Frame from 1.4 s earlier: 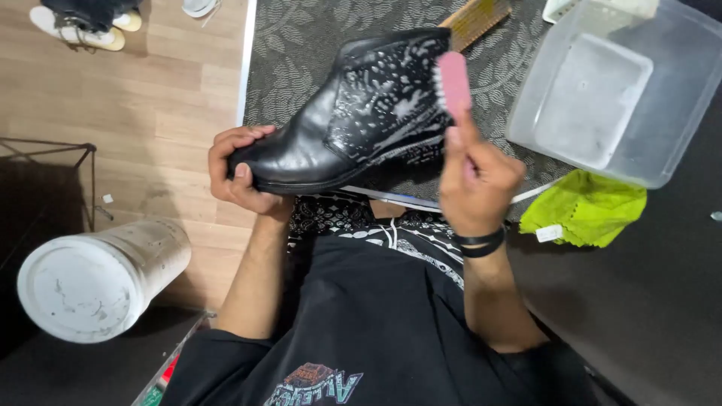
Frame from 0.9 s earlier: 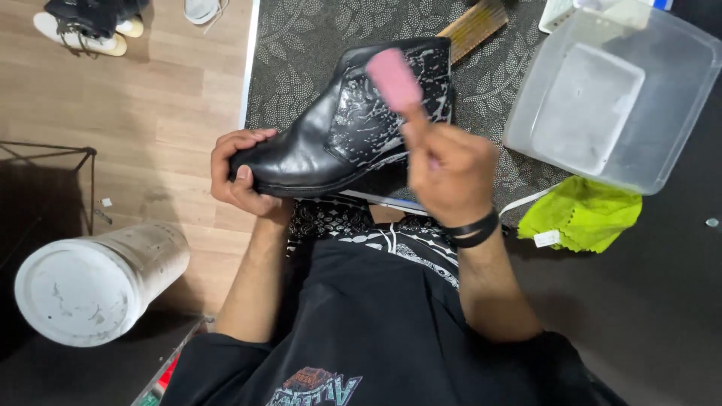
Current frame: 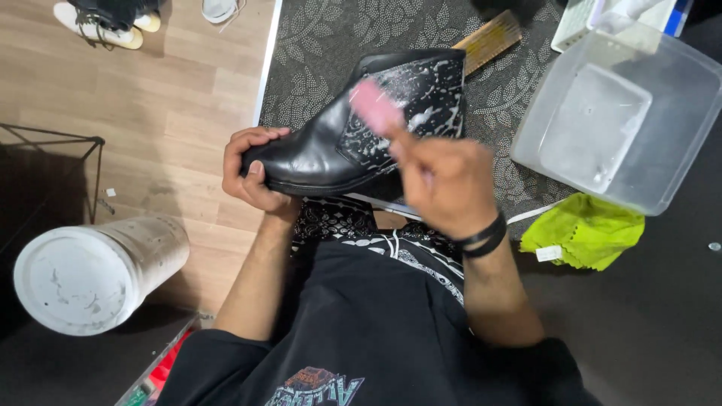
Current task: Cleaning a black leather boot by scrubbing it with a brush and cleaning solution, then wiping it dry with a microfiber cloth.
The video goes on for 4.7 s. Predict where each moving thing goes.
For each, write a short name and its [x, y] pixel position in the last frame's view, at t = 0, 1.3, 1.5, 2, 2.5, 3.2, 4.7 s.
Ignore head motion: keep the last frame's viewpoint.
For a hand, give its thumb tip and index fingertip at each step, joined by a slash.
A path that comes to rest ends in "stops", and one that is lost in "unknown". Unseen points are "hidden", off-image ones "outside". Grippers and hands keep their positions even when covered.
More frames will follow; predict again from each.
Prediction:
black leather boot: [367, 130] [369, 124] [375, 127] [375, 117] [372, 103] stops
pink scrub brush: [389, 124] [442, 102] [387, 159] [394, 147] [412, 137] [397, 139] [434, 134]
left hand: [258, 165]/[266, 149] [258, 156]/[269, 142] [259, 158]/[271, 142] [258, 143]/[273, 132] [250, 127]/[271, 114] [250, 124]/[264, 101] [249, 117]/[268, 103]
right hand: [405, 148]/[392, 162] [453, 134]/[440, 127] [413, 185]/[395, 172] [416, 173]/[398, 161] [425, 156]/[419, 134] [410, 161]/[403, 136] [446, 155]/[437, 143]

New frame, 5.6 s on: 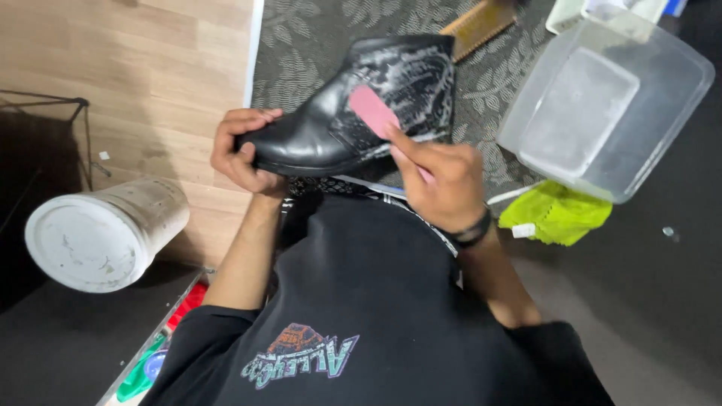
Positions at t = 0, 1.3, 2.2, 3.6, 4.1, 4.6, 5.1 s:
black leather boot: [359, 113] [376, 92] [376, 116] [358, 134] [366, 147] [390, 138] [374, 137]
pink scrub brush: [386, 126] [476, 190] stops
lime green microfiber cloth: [555, 214] [555, 214] [577, 214] [402, 66] [409, 74] [384, 129] [437, 109]
left hand: [250, 145]/[265, 127] [252, 123]/[252, 122] [325, 174]/[297, 146] [312, 205]/[298, 182] [302, 236]/[308, 181] [327, 226]/[318, 182] [343, 217]/[315, 208]
right hand: [398, 146]/[383, 138] [600, 219]/[636, 227] [602, 244]/[645, 252] [400, 92]/[401, 47] [400, 111]/[401, 52] [394, 196]/[365, 137] [419, 149]/[465, 105]

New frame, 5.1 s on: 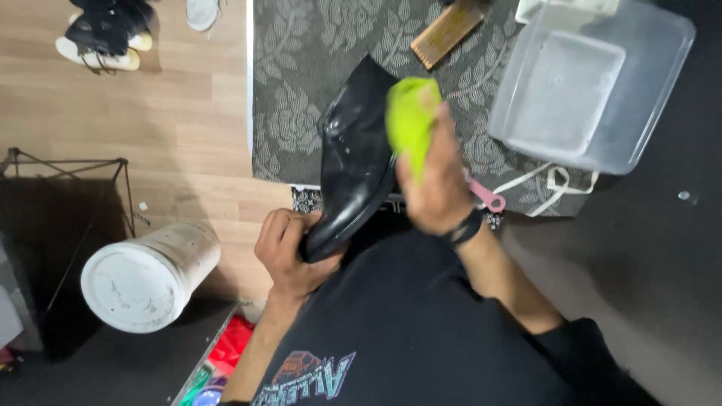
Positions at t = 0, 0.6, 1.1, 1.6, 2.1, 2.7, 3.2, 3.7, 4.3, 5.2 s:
black leather boot: [359, 152] [367, 151] [353, 151] [357, 153] [358, 152] [376, 140] [358, 149] [359, 160] [373, 150] [360, 156]
lime green microfiber cloth: [413, 118] [524, 108] [399, 133] [411, 128] [425, 121] [361, 152] [416, 88] [402, 111] [422, 103] [407, 109]
left hand: [341, 229]/[315, 224] [340, 225]/[312, 224] [350, 222]/[315, 225] [347, 228]/[314, 217] [347, 226]/[313, 221] [336, 240]/[317, 218] [330, 217]/[309, 215] [328, 209]/[311, 205] [335, 226]/[317, 197] [326, 203]/[320, 200]
right hand: [402, 157]/[435, 109] [548, 148]/[555, 130] [379, 188]/[382, 161] [408, 140]/[414, 123] [429, 103]/[437, 85] [355, 210]/[329, 177] [414, 119]/[410, 82] [376, 164]/[401, 115] [413, 135]/[428, 82] [394, 153]/[420, 110]

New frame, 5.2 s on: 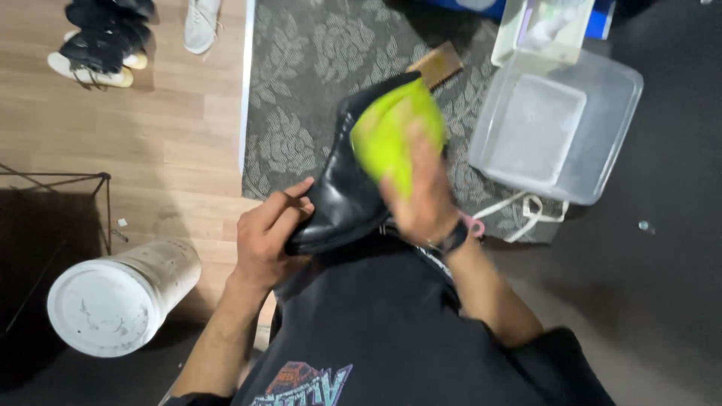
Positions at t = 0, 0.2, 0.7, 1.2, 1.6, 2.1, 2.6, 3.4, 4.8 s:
black leather boot: [352, 175] [357, 172] [355, 162] [368, 154] [364, 152] [357, 163] [352, 154] [345, 154] [333, 156]
lime green microfiber cloth: [397, 133] [393, 149] [403, 127] [359, 191] [361, 189] [378, 165] [430, 122] [406, 140] [439, 167]
left hand: [318, 219]/[312, 215] [312, 216]/[309, 216] [308, 221]/[302, 212] [315, 220]/[307, 217] [311, 213]/[306, 213] [316, 212]/[311, 214] [315, 211]/[306, 208] [313, 220]/[298, 199] [344, 228]/[276, 196]
right hand: [384, 173]/[410, 134] [389, 183]/[412, 147] [404, 146]/[419, 96] [343, 226]/[324, 197] [336, 229]/[340, 184] [375, 198]/[389, 156] [425, 127]/[408, 105] [407, 141]/[407, 102] [492, 157]/[463, 130]

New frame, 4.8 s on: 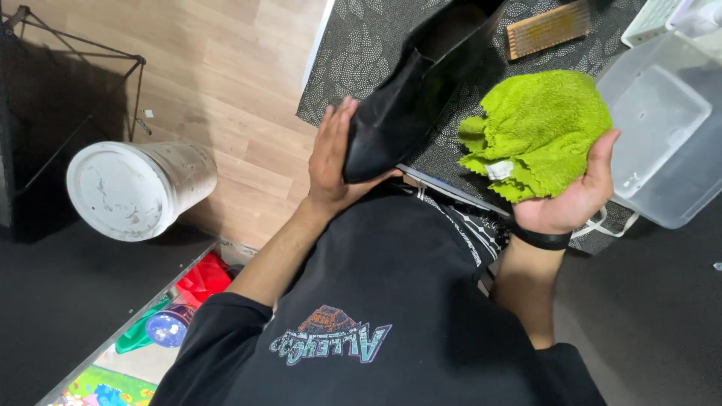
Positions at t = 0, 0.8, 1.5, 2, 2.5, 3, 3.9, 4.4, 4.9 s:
black leather boot: [420, 88] [432, 78] [455, 67] [493, 51] [434, 86] [437, 69] [441, 125] [552, 58] [477, 78]
lime green microfiber cloth: [538, 133] [553, 151] [544, 160] [532, 141] [533, 160] [567, 151] [512, 73] [508, 159] [505, 165]
left hand: [402, 173]/[347, 115] [366, 95]/[362, 93] [441, 160]/[480, 75] [515, 107]/[500, 73] [489, 35]/[484, 33] [441, 27]/[427, 46] [401, 165]/[408, 74] [466, 293]/[457, 152] [405, 273]/[465, 163]
right hand: [615, 136]/[586, 97] [634, 162]/[606, 120] [622, 169]/[589, 132] [607, 144]/[558, 104] [601, 164]/[557, 122] [640, 176]/[610, 121] [514, 129]/[543, 101] [595, 127]/[564, 79] [561, 118]/[514, 102]

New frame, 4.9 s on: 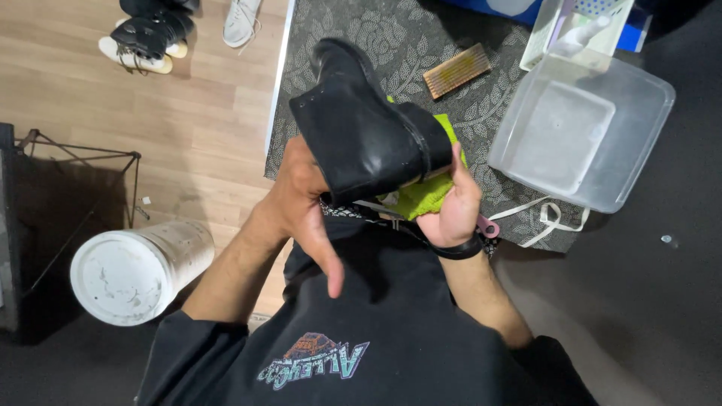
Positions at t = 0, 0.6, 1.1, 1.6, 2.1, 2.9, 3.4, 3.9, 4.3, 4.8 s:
black leather boot: [367, 126] [359, 149] [357, 145] [357, 138] [350, 139] [346, 126] [347, 133] [394, 128] [380, 126] [358, 99]
lime green microfiber cloth: [431, 186] [433, 176] [502, 155] [394, 187] [375, 130] [380, 166] [398, 182] [455, 182] [483, 152] [382, 154]
left hand: [348, 289]/[378, 189] [379, 246]/[363, 192] [373, 262]/[352, 167] [354, 219]/[366, 175] [363, 209]/[377, 172] [326, 180]/[367, 166] [327, 159]/[363, 166] [343, 130]/[369, 155] [319, 133]/[362, 149] [307, 152]/[371, 133]
right hand: [463, 141]/[422, 136] [456, 156]/[423, 144] [563, 173]/[546, 133] [389, 248]/[378, 208] [357, 167]/[364, 110] [345, 210]/[345, 164] [372, 236]/[365, 189] [488, 201]/[490, 172] [513, 175]/[524, 170] [348, 211]/[343, 164]

